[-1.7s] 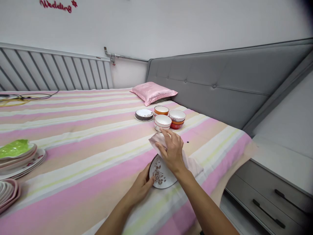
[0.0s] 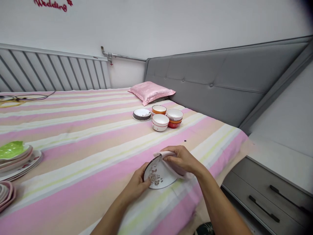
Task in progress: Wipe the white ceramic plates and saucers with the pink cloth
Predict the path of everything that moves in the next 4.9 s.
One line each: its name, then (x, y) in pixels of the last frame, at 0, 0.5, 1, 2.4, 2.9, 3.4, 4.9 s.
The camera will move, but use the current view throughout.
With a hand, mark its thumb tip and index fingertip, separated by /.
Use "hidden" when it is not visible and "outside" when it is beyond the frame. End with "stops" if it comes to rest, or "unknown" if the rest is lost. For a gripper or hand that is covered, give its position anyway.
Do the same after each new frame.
white floral plate with dark rim: (161, 171) (158, 169) (156, 167) (150, 163) (149, 168) (149, 164) (155, 171)
pink cloth: (175, 164) (176, 167) (175, 166) (169, 170) (165, 162) (168, 168) (178, 167)
left hand: (155, 177)/(156, 161) (153, 178)/(152, 158) (151, 178)/(148, 157) (141, 159)/(144, 156) (145, 166)/(147, 159) (142, 161)/(145, 157) (144, 166)/(145, 165)
right hand: (167, 158)/(160, 156) (168, 156)/(166, 155) (168, 156)/(165, 155) (163, 160)/(166, 163) (167, 160)/(159, 156) (164, 158)/(164, 160) (176, 151)/(174, 149)

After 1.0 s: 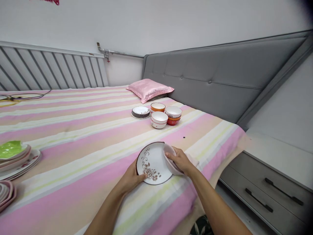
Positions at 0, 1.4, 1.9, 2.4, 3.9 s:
white floral plate with dark rim: (155, 163) (149, 160) (149, 164) (148, 161) (154, 167)
pink cloth: (173, 162) (168, 166) (164, 158) (167, 165) (177, 163)
left hand: (150, 174)/(147, 154) (140, 156)/(143, 153) (144, 163)/(146, 156) (142, 157)/(144, 154) (143, 163)/(144, 162)
right hand: (166, 152)/(163, 151) (162, 156)/(165, 159) (165, 157)/(158, 153) (162, 155)/(162, 157) (175, 147)/(173, 146)

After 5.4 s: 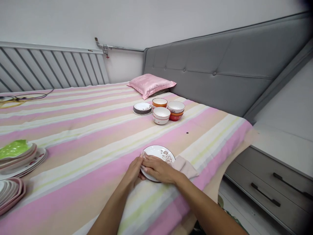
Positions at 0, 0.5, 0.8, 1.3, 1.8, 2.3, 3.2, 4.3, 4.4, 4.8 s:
pink cloth: (180, 167) (180, 166) (181, 173) (187, 165) stops
right hand: (146, 169)/(137, 162) (168, 174)/(159, 174) (169, 161)/(162, 160) (165, 156)/(158, 148) (168, 160)/(160, 145) (166, 157)/(164, 145) (167, 151)/(166, 148) stops

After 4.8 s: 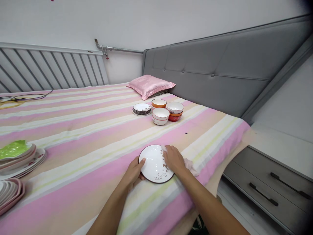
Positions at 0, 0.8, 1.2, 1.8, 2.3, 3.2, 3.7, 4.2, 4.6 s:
pink cloth: (188, 165) (188, 165) (188, 165) (188, 166) (183, 164) (180, 169) (183, 177) (188, 166) (184, 167)
left hand: (147, 158)/(147, 159) (147, 159)/(147, 158) (147, 159)/(147, 159) (147, 159)/(147, 159) (148, 159)/(148, 155) (137, 152)/(150, 161) (139, 151)/(149, 160) stops
right hand: (165, 152)/(165, 149) (165, 152)/(165, 148) (166, 152)/(165, 148) (170, 155)/(165, 151) (161, 149)/(162, 141) (148, 176)/(140, 173) (168, 171)/(163, 171) (165, 152)/(161, 152) (153, 161)/(145, 155)

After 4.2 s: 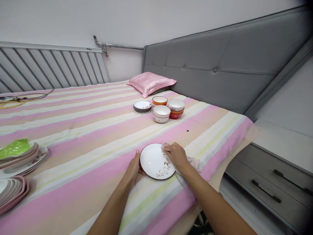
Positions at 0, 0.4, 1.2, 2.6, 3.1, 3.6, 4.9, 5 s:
white floral plate with dark rim: (158, 161) (158, 161) (157, 161) (171, 178) (167, 178) (155, 163) (159, 156) (164, 162)
pink cloth: (190, 164) (185, 165) (185, 173) (170, 178) (169, 179) (168, 170) (166, 161) (169, 161)
left hand: (140, 150)/(150, 158) (140, 150)/(149, 158) (147, 154)/(148, 156) (159, 165)/(163, 155) (155, 160)/(158, 152) (141, 153)/(143, 146) (150, 159)/(152, 157) (154, 165)/(155, 169)
right hand: (166, 150)/(162, 150) (153, 159)/(146, 153) (171, 163)/(157, 161) (157, 146)/(152, 144) (160, 157)/(161, 156) (162, 148)/(161, 148) (167, 142)/(166, 145) (168, 144)/(168, 146)

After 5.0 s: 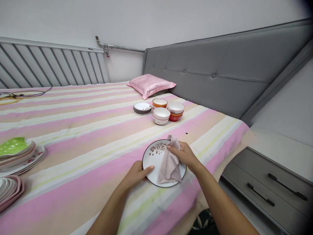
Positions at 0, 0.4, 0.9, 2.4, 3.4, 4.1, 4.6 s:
white floral plate with dark rim: (164, 163) (163, 161) (145, 144) (153, 149) (133, 120) (138, 109) (139, 105)
pink cloth: (170, 163) (169, 162) (155, 168) (164, 166) (173, 156) (172, 155) (172, 152)
left hand: (155, 167)/(155, 170) (153, 162)/(151, 169) (140, 152)/(140, 161) (152, 161)/(153, 167) (136, 129)/(138, 132) unknown
right hand: (169, 146)/(168, 148) (169, 145)/(168, 145) (157, 150)/(155, 147) (164, 147)/(161, 146) (177, 145)/(178, 149) (177, 143)/(178, 150) (176, 144)/(178, 152)

